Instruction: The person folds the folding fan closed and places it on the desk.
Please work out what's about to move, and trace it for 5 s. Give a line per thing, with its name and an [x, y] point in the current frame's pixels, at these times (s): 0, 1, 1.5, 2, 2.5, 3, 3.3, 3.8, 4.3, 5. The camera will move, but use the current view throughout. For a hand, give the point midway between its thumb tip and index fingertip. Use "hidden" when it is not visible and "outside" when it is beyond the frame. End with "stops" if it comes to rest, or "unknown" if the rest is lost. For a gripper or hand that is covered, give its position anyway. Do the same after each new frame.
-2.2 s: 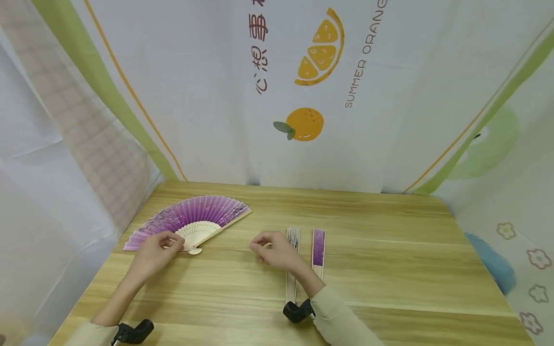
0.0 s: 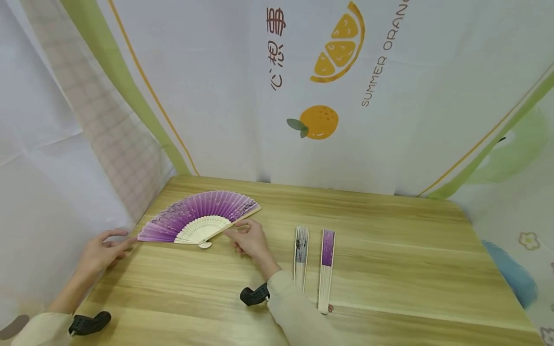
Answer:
purple floral folding fan: [204, 214] [204, 214] [204, 214] [204, 214] [204, 215] [202, 213] [201, 212] [200, 206] [200, 197] [209, 189]
left hand: [127, 239] [127, 239] [127, 238] [129, 237] [130, 237] [135, 242] [136, 242] [132, 237] [131, 229] [142, 218]
right hand: [224, 230] [214, 233] [214, 230] [216, 227] [216, 227] [216, 227] [217, 227] [218, 225] [220, 220] [230, 214]

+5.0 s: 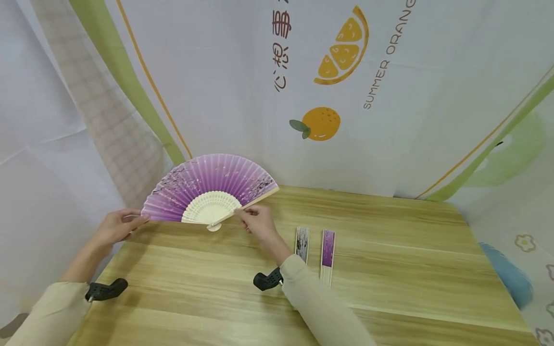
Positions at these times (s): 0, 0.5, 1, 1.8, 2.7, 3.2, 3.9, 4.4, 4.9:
purple floral folding fan: [211, 188] [228, 189] [250, 189] [286, 187] [319, 193] [325, 195] stops
left hand: [142, 217] [161, 212] [181, 209] [218, 200] [250, 201] [256, 201] [262, 197] [264, 194] [267, 191]
right hand: [232, 214] [249, 216] [270, 220] [306, 219] [340, 230] [346, 231] [350, 229] stops

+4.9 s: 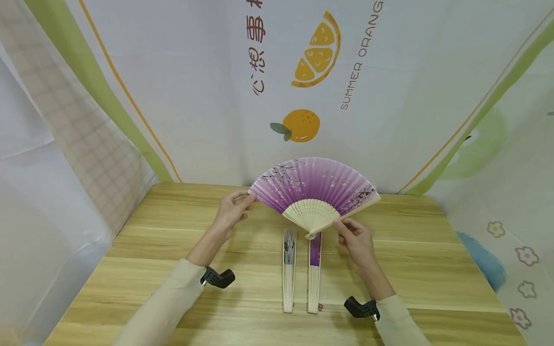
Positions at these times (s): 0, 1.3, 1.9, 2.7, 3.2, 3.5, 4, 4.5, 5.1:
purple floral folding fan: [313, 196] [304, 205] [301, 210] [297, 214] [297, 217] [296, 218] stops
left hand: [251, 195] [259, 189] [261, 190] [264, 191] [266, 193] [268, 194] [271, 193] [274, 195] [279, 202]
right hand: [332, 225] [317, 226] [311, 228] [306, 230] [304, 232] [302, 233] [300, 233] [296, 234] [295, 233]

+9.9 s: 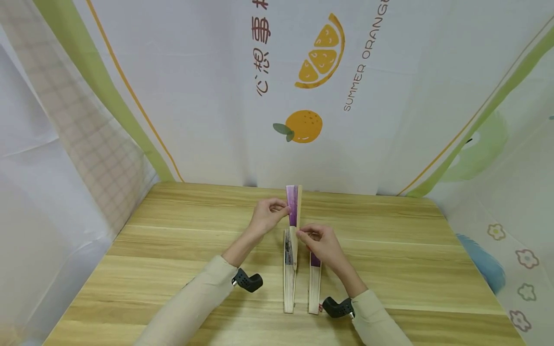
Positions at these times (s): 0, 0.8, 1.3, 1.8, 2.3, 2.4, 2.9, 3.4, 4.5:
left hand: [286, 209] [286, 210] [287, 210] [288, 212] [287, 218] [287, 219] [288, 219] [288, 218] [290, 222]

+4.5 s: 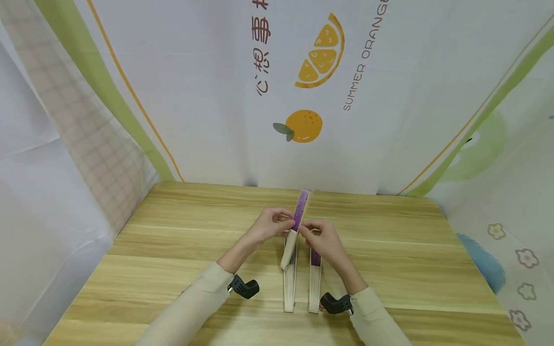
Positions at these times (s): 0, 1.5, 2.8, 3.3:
purple floral folding fan: [295, 229] [266, 254] [258, 265] [257, 266]
left hand: [290, 222] [258, 245] [250, 259] [248, 257]
right hand: [294, 230] [265, 251] [260, 264] [260, 261]

